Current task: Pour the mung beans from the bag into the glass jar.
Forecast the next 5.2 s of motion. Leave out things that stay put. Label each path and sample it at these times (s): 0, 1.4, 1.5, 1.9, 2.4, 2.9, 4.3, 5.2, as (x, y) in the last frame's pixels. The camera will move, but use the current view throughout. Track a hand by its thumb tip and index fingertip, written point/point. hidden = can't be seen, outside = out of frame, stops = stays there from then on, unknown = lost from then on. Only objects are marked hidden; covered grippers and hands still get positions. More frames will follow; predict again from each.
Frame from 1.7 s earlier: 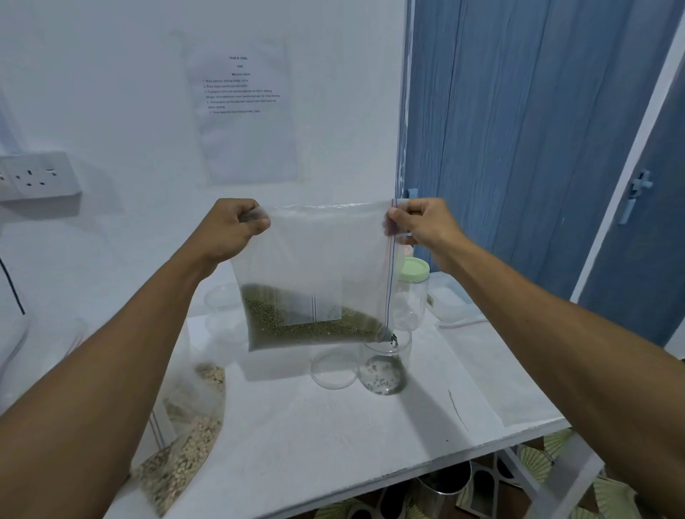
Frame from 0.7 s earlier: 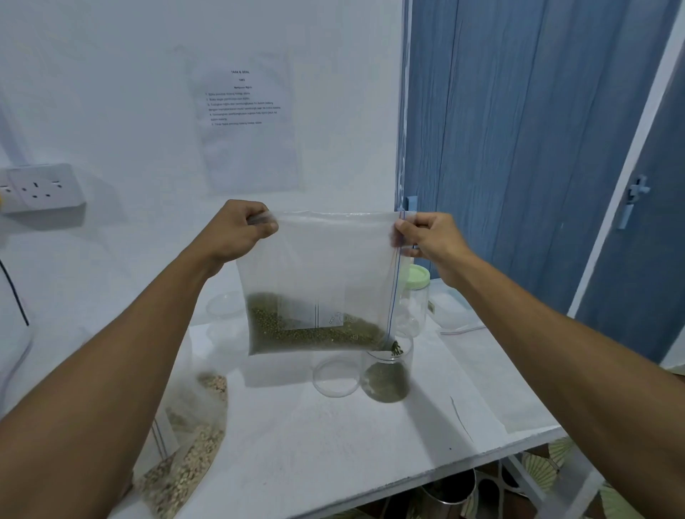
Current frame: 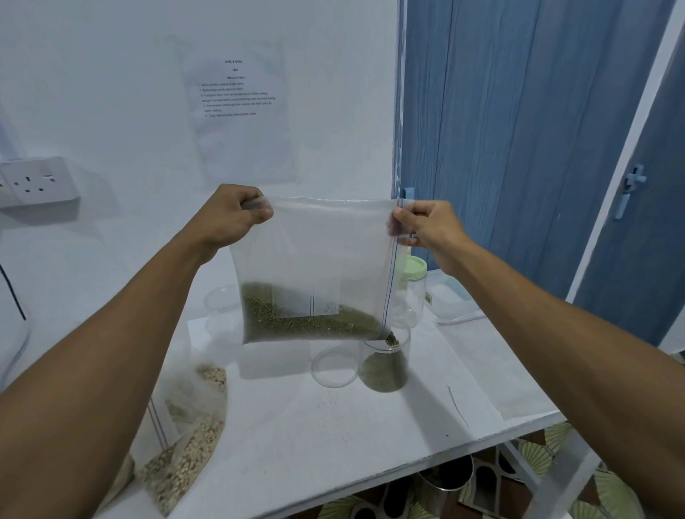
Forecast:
left hand: (270, 210)/(252, 220) (272, 207)/(254, 217) (271, 208)/(256, 217) (276, 203)/(265, 212) (276, 201)/(266, 209) (280, 199)/(275, 207) stops

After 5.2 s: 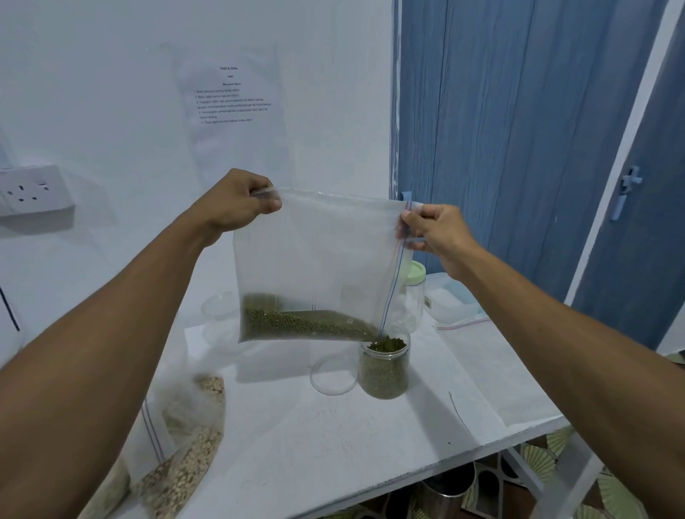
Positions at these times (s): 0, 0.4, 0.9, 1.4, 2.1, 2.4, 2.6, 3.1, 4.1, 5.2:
clear zip bag of green mung beans: (317, 271) (314, 283) (305, 294) (302, 320) (308, 321) (304, 321) (300, 321) (288, 323) (284, 333) (280, 336)
left hand: (279, 203)/(275, 212) (266, 227)/(251, 237) (245, 256)/(223, 263) (237, 301)/(230, 308) (306, 257)/(299, 264) (297, 255)/(290, 264) (293, 254)/(291, 262) (270, 257)/(272, 264) (260, 274)/(263, 279) (253, 279)/(255, 284)
right hand: (405, 213)/(398, 220) (392, 218)/(387, 227) (362, 217)/(359, 227) (328, 234)/(328, 245) (345, 264)/(343, 263) (366, 320)/(362, 315) (364, 317)/(367, 316) (354, 310)/(359, 311) (363, 317)/(358, 314) (361, 318)/(358, 319)

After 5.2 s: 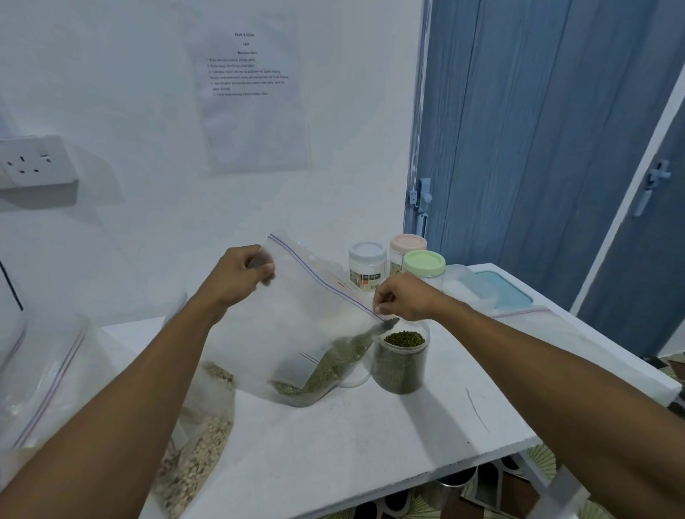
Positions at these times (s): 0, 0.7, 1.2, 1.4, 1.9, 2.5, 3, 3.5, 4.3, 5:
clear zip bag of green mung beans: (295, 326) (293, 328) (283, 332) (282, 327) (295, 336) (296, 337) (295, 337) (288, 312) (281, 345) (283, 350)
left hand: (269, 266)/(271, 271) (262, 268)/(265, 272) (221, 285)/(225, 288) (209, 284)/(215, 288) (215, 295)/(222, 297) (216, 294)/(222, 294) (215, 280)/(224, 294) (193, 248)/(204, 267) (189, 292)/(193, 307) (194, 302)/(197, 310)
right hand: (379, 310)/(376, 311) (374, 313)/(374, 311) (345, 291)/(346, 294) (337, 267)/(338, 271) (336, 278)/(335, 280) (338, 284)/(339, 285) (346, 302)/(350, 296) (349, 245)/(352, 250) (340, 279)/(340, 280) (347, 282)/(346, 276)

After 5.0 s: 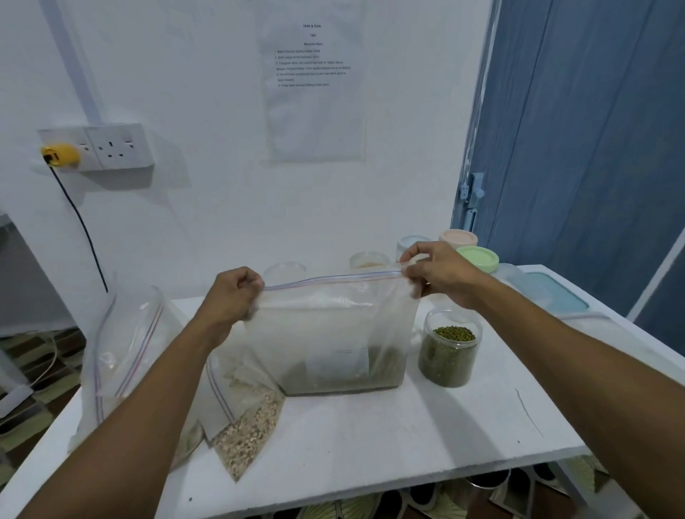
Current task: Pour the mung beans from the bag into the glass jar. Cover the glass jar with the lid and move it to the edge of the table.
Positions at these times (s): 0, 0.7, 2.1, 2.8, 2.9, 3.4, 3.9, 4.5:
clear zip bag of green mung beans: (334, 334) (319, 335) (323, 348) stops
clear round jar lid: (411, 343) (411, 343) (411, 343) (436, 310) (439, 304) (504, 298) (509, 303) (494, 311)
left hand: (259, 282)/(262, 289) (256, 280)/(256, 289) (388, 333)/(386, 310) (411, 339)/(388, 322) (410, 333)/(384, 305) (472, 320)/(447, 297) (480, 338)/(461, 308) (437, 346)/(450, 316)
right hand: (404, 272)/(404, 266) (390, 246)/(385, 240) (421, 301)/(416, 298) (458, 366)/(446, 323) (454, 362)/(450, 323) (445, 356)/(452, 318) (443, 364)/(454, 322) (436, 365)/(441, 322)

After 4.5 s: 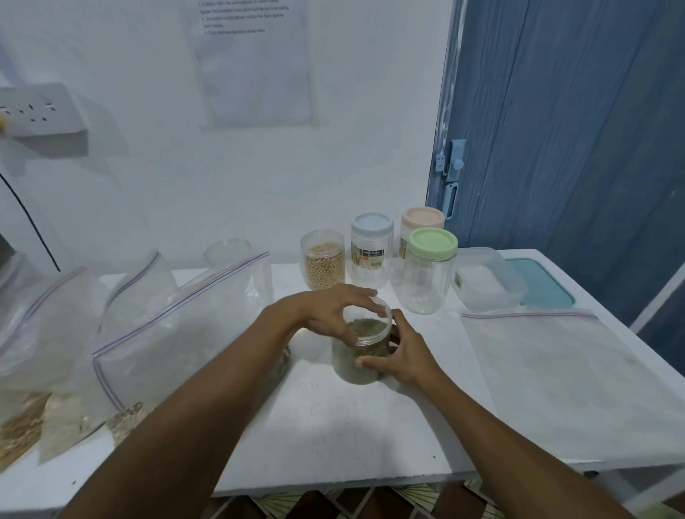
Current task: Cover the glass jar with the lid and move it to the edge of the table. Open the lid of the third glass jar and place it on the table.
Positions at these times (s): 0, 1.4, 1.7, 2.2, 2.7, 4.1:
small clear glass jar: (362, 349) (351, 341) (349, 338) (296, 302) (273, 276) (280, 270)
clear round jar lid: (366, 318) (355, 306) (353, 306) (290, 276) (267, 252) (277, 248)
small clear glass jar: (233, 274) (233, 274) (233, 274) (233, 274) (233, 274) (369, 351)
clear round jar lid: (229, 253) (229, 253) (229, 253) (229, 253) (229, 253) (371, 319)
left hand: (356, 344)/(382, 309) (383, 327)/(362, 288) (374, 325)/(361, 290) (267, 265)/(266, 251) (240, 256)/(209, 230) (384, 352)/(365, 289)
right hand: (355, 364)/(374, 315) (348, 356)/(364, 318) (344, 353)/(360, 314) (293, 315)/(315, 281) (264, 290)/(291, 262) (362, 374)/(380, 315)

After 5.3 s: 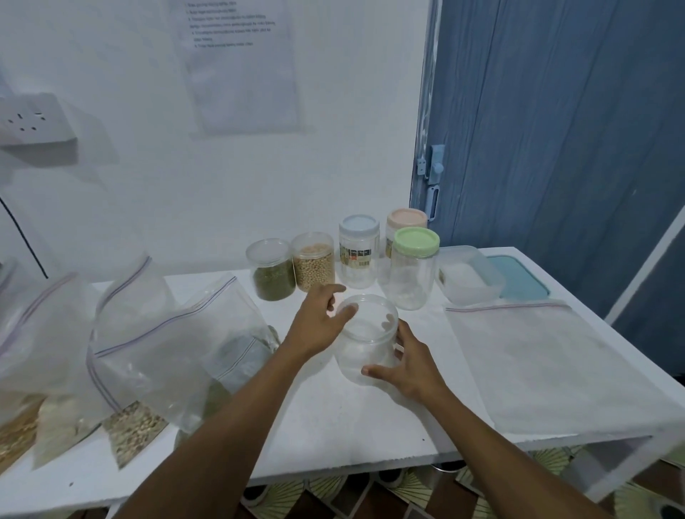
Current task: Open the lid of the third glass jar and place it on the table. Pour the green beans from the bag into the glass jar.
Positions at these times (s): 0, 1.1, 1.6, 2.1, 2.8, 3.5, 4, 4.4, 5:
clear zip bag of green mung beans: (193, 362) (193, 362) (193, 362) (193, 362) (198, 374) (159, 376) (196, 332) (226, 337) (201, 341)
small clear glass jar: (366, 349) (378, 334) (374, 324) (376, 322) (370, 333) stops
clear round jar lid: (368, 318) (326, 313) (329, 305) (332, 323) (332, 323) (332, 323) hidden hidden hidden
left hand: (356, 304)/(347, 288) (304, 281)/(320, 324) (314, 271)/(318, 312) (306, 314)/(308, 313) (195, 314)/(183, 309) (218, 283)/(224, 290) (236, 261)/(232, 248) (193, 278)/(190, 283) (210, 276)/(208, 269)
right hand: (359, 369)/(384, 315) (374, 363)/(398, 311) (371, 355)/(393, 302) (372, 353)/(396, 300) (369, 357)/(415, 327) (269, 281)/(274, 233) (284, 240)/(292, 248) (312, 270)/(319, 264) (233, 261)/(229, 268)

